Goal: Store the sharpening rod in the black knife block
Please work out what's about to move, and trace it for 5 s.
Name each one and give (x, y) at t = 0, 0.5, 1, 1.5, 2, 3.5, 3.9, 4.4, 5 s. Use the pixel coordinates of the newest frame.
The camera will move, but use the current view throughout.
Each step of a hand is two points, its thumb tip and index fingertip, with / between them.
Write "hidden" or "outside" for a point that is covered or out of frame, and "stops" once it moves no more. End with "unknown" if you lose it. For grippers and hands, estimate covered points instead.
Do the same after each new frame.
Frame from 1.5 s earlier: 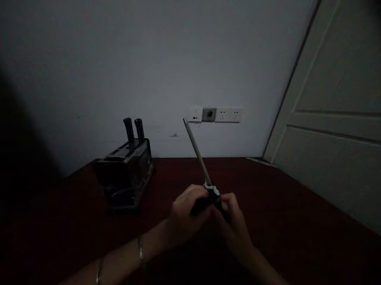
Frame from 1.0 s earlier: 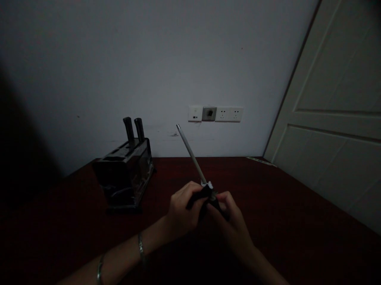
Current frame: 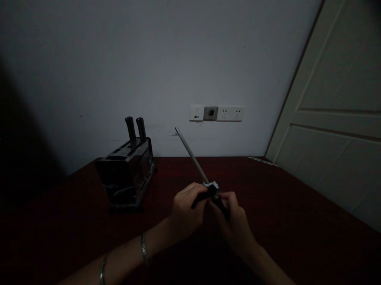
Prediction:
steel sharpening rod with black handle: (204, 177) (205, 178) (216, 181) (210, 176) (203, 182) (195, 169) (196, 168) (205, 171) (203, 169)
black cloth with white edging: (205, 195) (201, 196) (197, 186) (199, 193) (197, 196) (189, 185) (189, 183) (188, 179) (188, 179)
left hand: (207, 196)/(212, 195) (206, 196)/(206, 195) (197, 183)/(197, 181) (203, 200)/(206, 194) (200, 199)/(202, 195) (189, 186)/(192, 182) (188, 183)/(190, 180) (183, 172)/(183, 171) (185, 175)/(185, 173)
right hand: (214, 204)/(217, 201) (213, 206)/(214, 206) (220, 198)/(213, 200) (211, 200)/(209, 204) (207, 206)/(204, 206) (198, 190)/(196, 190) (200, 189)/(199, 196) (201, 187)/(202, 190) (200, 186)/(198, 188)

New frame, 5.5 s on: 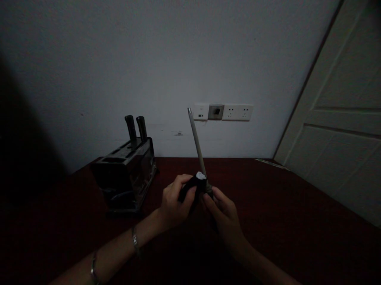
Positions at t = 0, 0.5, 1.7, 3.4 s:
steel sharpening rod with black handle: (204, 174) (202, 174) (212, 175) (210, 154)
left hand: (192, 186)/(195, 182) (187, 181)/(187, 179) (191, 182)/(194, 181) (218, 218)/(256, 211)
right hand: (204, 195)/(200, 194) (204, 195)/(198, 199) (209, 188)/(208, 191) (215, 191)/(184, 209)

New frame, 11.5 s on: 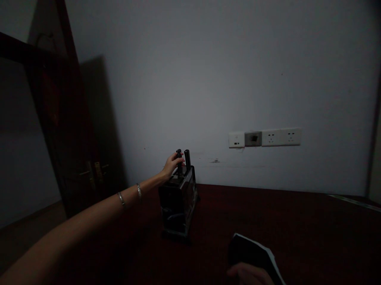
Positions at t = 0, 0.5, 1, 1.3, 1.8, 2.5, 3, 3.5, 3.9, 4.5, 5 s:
black cloth with white edging: (253, 255) (253, 255) (253, 255) (253, 255) (253, 255) (253, 255) (253, 255) (251, 256) (251, 254) (246, 232) outside
left hand: (183, 158)/(183, 155) (173, 142)/(172, 137) (234, 169)/(241, 168) (235, 203)/(239, 201) (218, 207)/(220, 203) (223, 210)/(228, 212) (230, 219)/(234, 225) (238, 234)/(236, 231) (240, 236)/(240, 234) (239, 202)/(240, 201) (225, 213)/(226, 208)

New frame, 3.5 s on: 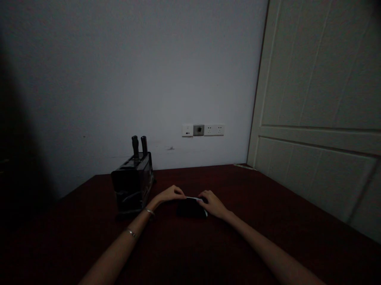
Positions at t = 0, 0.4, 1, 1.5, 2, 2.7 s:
black cloth with white edging: (192, 207) (192, 205) (189, 191) (221, 213) (249, 218) (248, 219)
left hand: (185, 198)/(184, 197) (186, 199)/(186, 198) (186, 175)/(187, 175) (177, 188)/(177, 184) (178, 188)/(180, 186) (179, 191)/(182, 189)
right hand: (199, 200)/(198, 199) (198, 201)/(197, 202) (196, 191)/(195, 188) (221, 201)/(219, 202) (255, 207)/(256, 205) (235, 214)/(232, 199)

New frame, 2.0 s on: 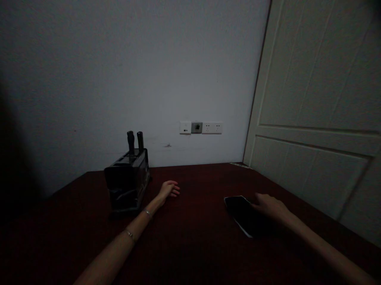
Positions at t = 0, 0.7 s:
right hand: (251, 205)/(252, 203) (232, 212)/(228, 197)

